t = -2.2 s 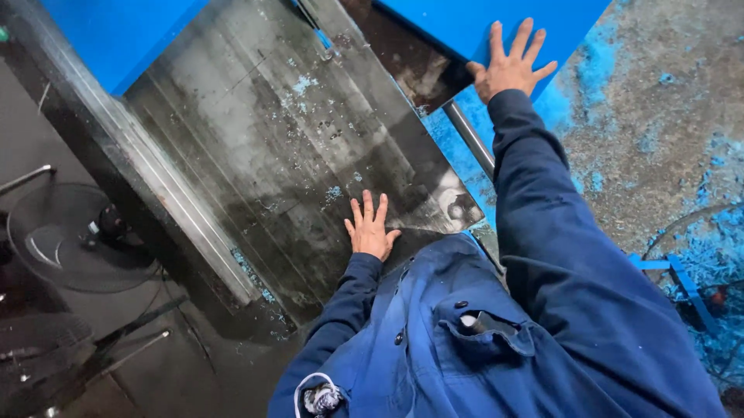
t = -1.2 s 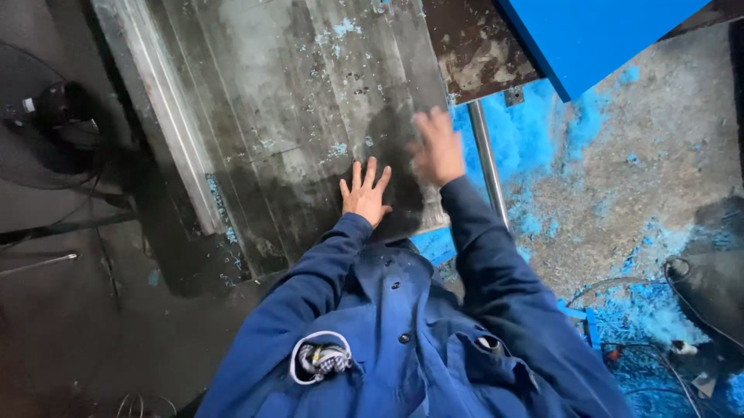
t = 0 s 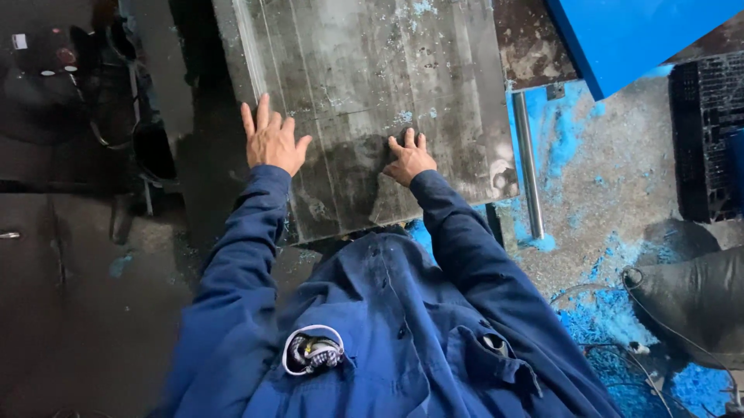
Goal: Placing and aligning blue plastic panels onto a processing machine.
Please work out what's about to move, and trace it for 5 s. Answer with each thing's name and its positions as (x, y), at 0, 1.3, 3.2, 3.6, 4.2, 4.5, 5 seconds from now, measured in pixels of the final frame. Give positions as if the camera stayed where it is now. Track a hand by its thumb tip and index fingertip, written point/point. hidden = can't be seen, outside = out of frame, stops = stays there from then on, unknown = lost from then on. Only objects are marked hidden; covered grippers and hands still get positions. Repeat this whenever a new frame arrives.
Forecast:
blue rectangular plastic panel: hidden hidden hidden (351, 19) (379, 45) (410, 64) (426, 105)
left hand: (308, 139)/(288, 121) (303, 137)/(285, 131) (310, 142)/(290, 123) (314, 140)/(291, 122) (322, 139)/(298, 117) (333, 145)/(309, 125) (345, 201)/(291, 190)
right hand: (385, 174)/(388, 152) (383, 172)/(390, 136) unknown

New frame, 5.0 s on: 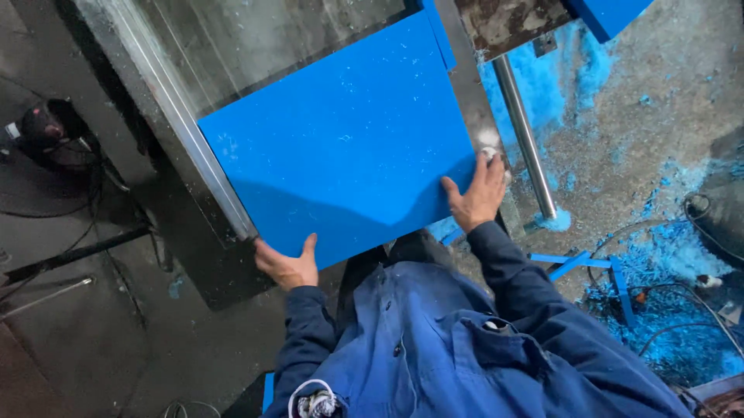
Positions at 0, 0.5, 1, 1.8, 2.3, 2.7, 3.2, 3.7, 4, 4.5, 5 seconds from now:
blue rectangular plastic panel: (343, 145) (353, 184) (412, 187) (611, 60) outside outside outside hidden hidden hidden hidden
narrow blue plastic offcut strip: (438, 33) (438, 33) (438, 33) (438, 33) (438, 33) (438, 33) outside (534, 34) (582, 139) stops
left hand: (311, 236)/(256, 237) (316, 273)/(289, 277) (322, 261)/(309, 261) (505, 145)/(474, 156) (555, 110)/(526, 86) (482, 153)/(465, 133) (468, 190)/(464, 152) (468, 202)/(468, 154) (467, 207)/(469, 159) (439, 226)/(444, 200) (448, 409)/(452, 394)
right hand: (442, 184)/(478, 155) (472, 211)/(491, 207) (538, 239)/(538, 241) (743, 122)/(728, 122) (628, 54)/(670, 47) (594, 27)/outside (476, 25)/outside (552, 124)/(574, 109) (568, 269)/(575, 268) (344, 388)/(340, 393) outside

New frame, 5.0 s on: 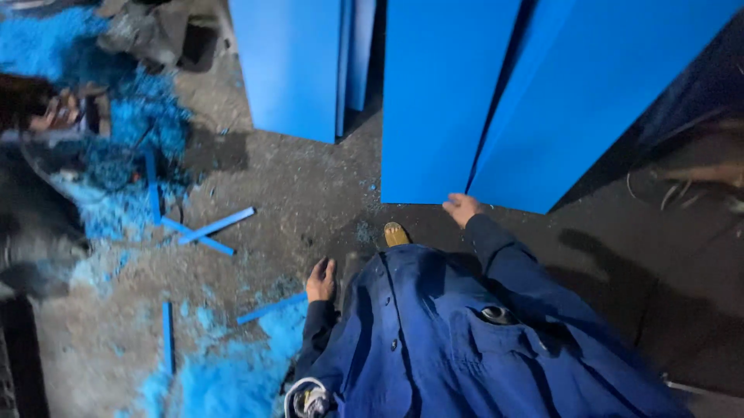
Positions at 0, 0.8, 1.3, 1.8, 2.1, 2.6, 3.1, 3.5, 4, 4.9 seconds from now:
long blue plastic panel: (439, 99) (439, 99) (427, 57) (448, 62) (480, 139) (375, 207) (343, 270) (355, 296) (381, 304) outside
left hand: (330, 261)/(324, 256) outside outside outside (427, 84)/(390, 75) (245, 220)/(239, 218) (188, 308)/(196, 308) (215, 348)/(211, 359) (251, 406)/outside outside
right hand: (445, 207)/(450, 197) (440, 194)/(444, 192) (424, 320)/(431, 329) (561, 152)/(568, 145) (620, 80)/(615, 73) (485, 189)/(460, 164) (422, 208)/(415, 211) (421, 209)/(423, 217) (425, 227)/(424, 233) (151, 361)/(161, 354)

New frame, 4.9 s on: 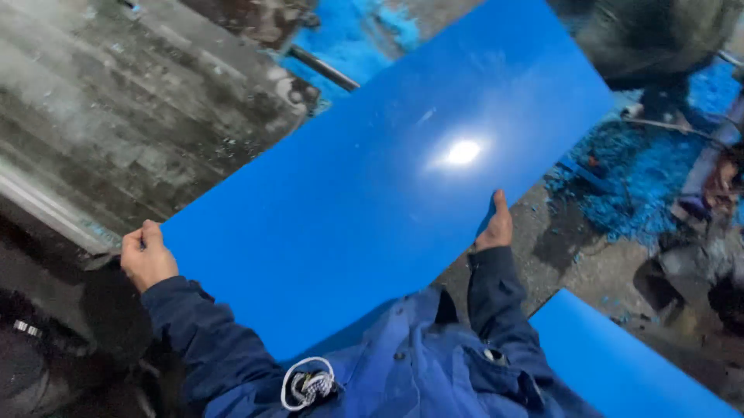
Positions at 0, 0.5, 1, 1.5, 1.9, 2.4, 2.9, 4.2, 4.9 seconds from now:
long blue plastic panel: (389, 186) (341, 75) outside outside outside outside outside hidden hidden
left hand: (150, 217)/(154, 226) (149, 244)/(155, 255) (225, 113)/(227, 133) outside (352, 22)/outside (299, 88)/(284, 75) (245, 300)/(228, 305) (63, 215)/(32, 201) (51, 218)/(20, 199)
right hand: (502, 188)/(491, 182) (433, 56)/(421, 57) outside outside outside (386, 82)/(390, 66) (305, 156)/(294, 134) (201, 199)/(183, 180) (281, 95)/(295, 74)

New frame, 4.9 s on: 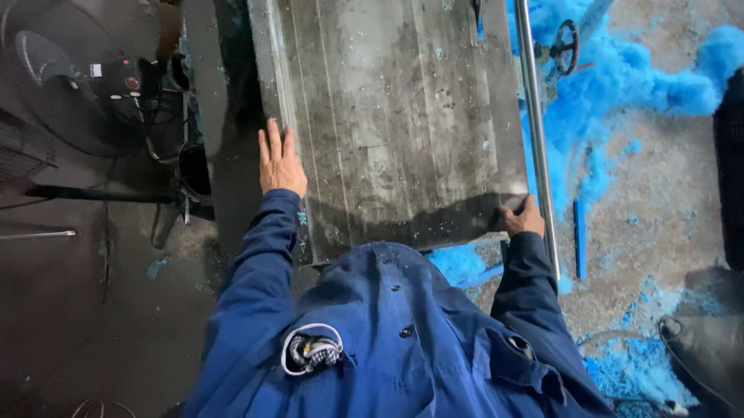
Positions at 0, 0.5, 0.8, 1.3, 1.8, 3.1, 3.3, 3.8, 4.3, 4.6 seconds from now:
left hand: (293, 157)/(290, 128) (292, 153)/(291, 133) (293, 154)/(293, 136) (294, 147)/(294, 129) (290, 141)/(291, 124) (287, 147)/(288, 135) (287, 146)/(290, 133) (290, 143)/(292, 130) stops
right hand: (500, 205)/(525, 199) (495, 206)/(523, 193) (437, 176)/(455, 138) (400, 73)/(427, 50) (343, 99)/(344, 75) (475, 211)/(512, 188) (477, 207)/(514, 185) (476, 203)/(517, 184) (408, 174)/(415, 129) (411, 168)/(409, 129)

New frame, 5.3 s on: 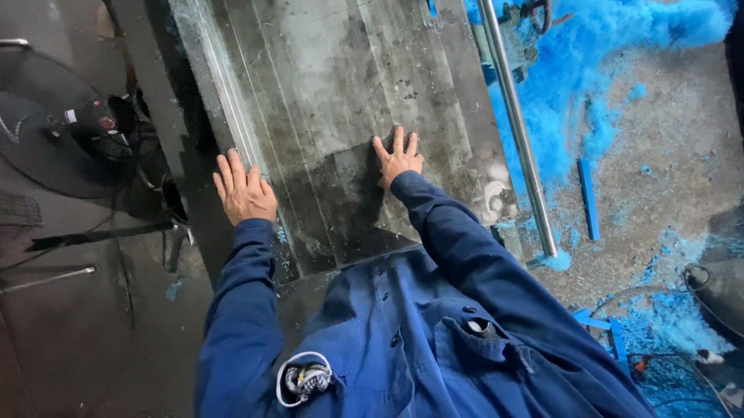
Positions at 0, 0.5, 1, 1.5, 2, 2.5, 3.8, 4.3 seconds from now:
long blue plastic panel: hidden hidden hidden outside outside outside (374, 17) (383, 38)
right hand: (382, 185)/(374, 139) (382, 181)/(375, 137) (344, 129)/(343, 88) outside outside outside (301, 26)/outside (308, 50)/(319, 17)

